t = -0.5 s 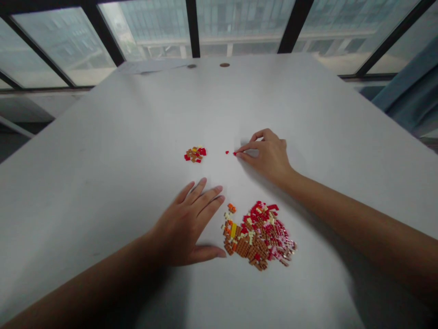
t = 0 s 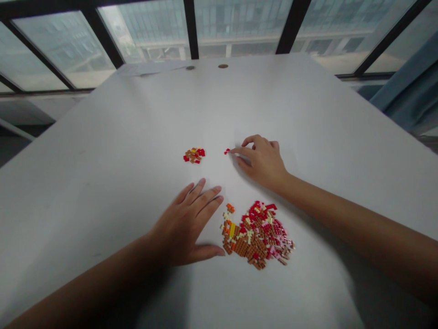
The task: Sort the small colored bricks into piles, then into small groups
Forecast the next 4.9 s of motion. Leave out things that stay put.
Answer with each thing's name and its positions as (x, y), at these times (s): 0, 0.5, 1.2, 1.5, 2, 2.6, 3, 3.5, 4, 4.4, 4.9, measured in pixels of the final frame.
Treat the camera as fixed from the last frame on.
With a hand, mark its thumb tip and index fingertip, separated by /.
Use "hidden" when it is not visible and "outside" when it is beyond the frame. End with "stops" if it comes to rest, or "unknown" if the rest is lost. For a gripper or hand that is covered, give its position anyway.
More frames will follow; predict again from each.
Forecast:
small orange brick: (232, 210) (231, 209) (229, 182) (229, 177) (230, 163) (231, 152) stops
left hand: (224, 255)/(223, 201) (223, 245)/(219, 200) (225, 246)/(221, 200) (225, 245)/(221, 201) (224, 245)/(221, 201) (226, 246)/(222, 201) (226, 246)/(222, 201) (223, 249)/(225, 202) (228, 263)/(226, 231) (225, 254)/(228, 230) (218, 225)/(231, 227)
right hand: (239, 157)/(230, 152) (237, 209)/(232, 206) (245, 187)/(230, 183) (243, 185)/(230, 180) (240, 174)/(229, 166) (242, 158)/(237, 157) (245, 159)/(237, 154) (262, 202)/(248, 197) stops

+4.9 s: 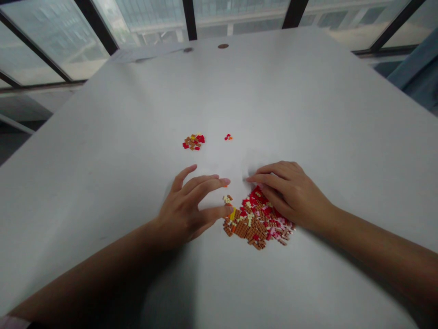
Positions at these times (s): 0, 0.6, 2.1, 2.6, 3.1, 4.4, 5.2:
small orange brick: hidden (222, 201) (229, 141) stops
small orange brick: hidden hidden hidden (229, 208) (227, 205) (225, 159) (224, 139)
left hand: (219, 208)/(231, 210) (221, 197)/(219, 199) (222, 179)/(226, 180) (227, 207)/(227, 206) (226, 205)/(228, 203) (221, 158)/(223, 158) (220, 139)/(222, 136)

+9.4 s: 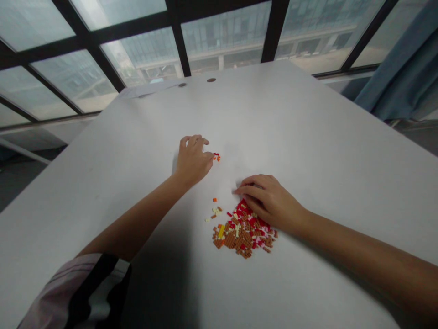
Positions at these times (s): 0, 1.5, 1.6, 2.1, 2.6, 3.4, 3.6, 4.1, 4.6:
tiny cream brick: hidden hidden hidden (217, 211) (215, 162) stops
left hand: (211, 157)/(211, 160) (211, 209)/(212, 211) (210, 208)/(211, 210) (212, 209)/(215, 212) (213, 162)/(215, 161) (207, 198)/(208, 200) (210, 218)/(211, 214) (214, 221)/(214, 217) (211, 220)/(217, 221)
right hand: (245, 196)/(235, 194) (244, 197)/(234, 194) (244, 196)/(234, 195) (245, 196)/(233, 194) (246, 197)/(233, 195) (247, 199)/(232, 199) (247, 214)/(224, 209) (246, 212)/(226, 207) (250, 205)/(237, 207)

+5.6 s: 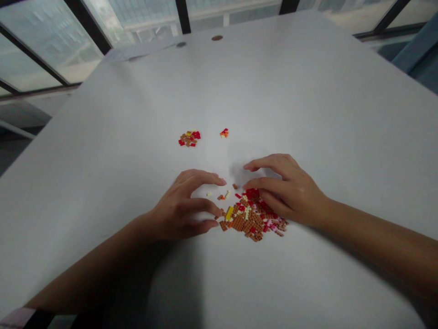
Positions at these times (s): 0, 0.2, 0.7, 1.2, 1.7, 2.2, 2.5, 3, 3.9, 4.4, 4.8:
small brown brick: (221, 215) (219, 216) (221, 175) (225, 137) stops
tiny cream brick: hidden hidden hidden hidden hidden hidden hidden hidden hidden (227, 215) (219, 170)
left hand: (217, 217)/(218, 215) (218, 215)/(218, 214) (218, 170)/(219, 171) (221, 138)/(222, 137) (219, 135)/(219, 126) (218, 193)/(222, 188) (217, 219)/(222, 216) (218, 217)/(217, 224) (223, 218)/(224, 216) (223, 210)/(224, 213) (216, 168)/(215, 167)

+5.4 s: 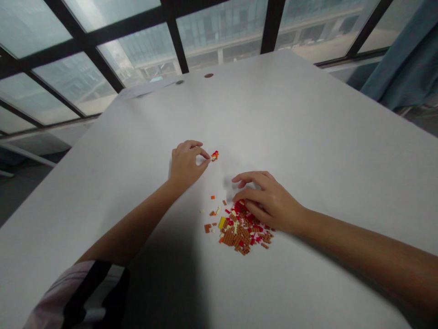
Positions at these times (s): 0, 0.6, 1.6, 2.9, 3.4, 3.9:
small brown brick: hidden hidden hidden (245, 183) (227, 164) (223, 158)
left hand: (207, 159)/(208, 159) (206, 191)/(207, 186) (218, 251)/(218, 205) stops
right hand: (245, 198)/(233, 202) (245, 196)/(234, 201) (230, 227)/(225, 228) (251, 184)/(248, 183) (231, 161)/(227, 160) (229, 156)/(226, 157)

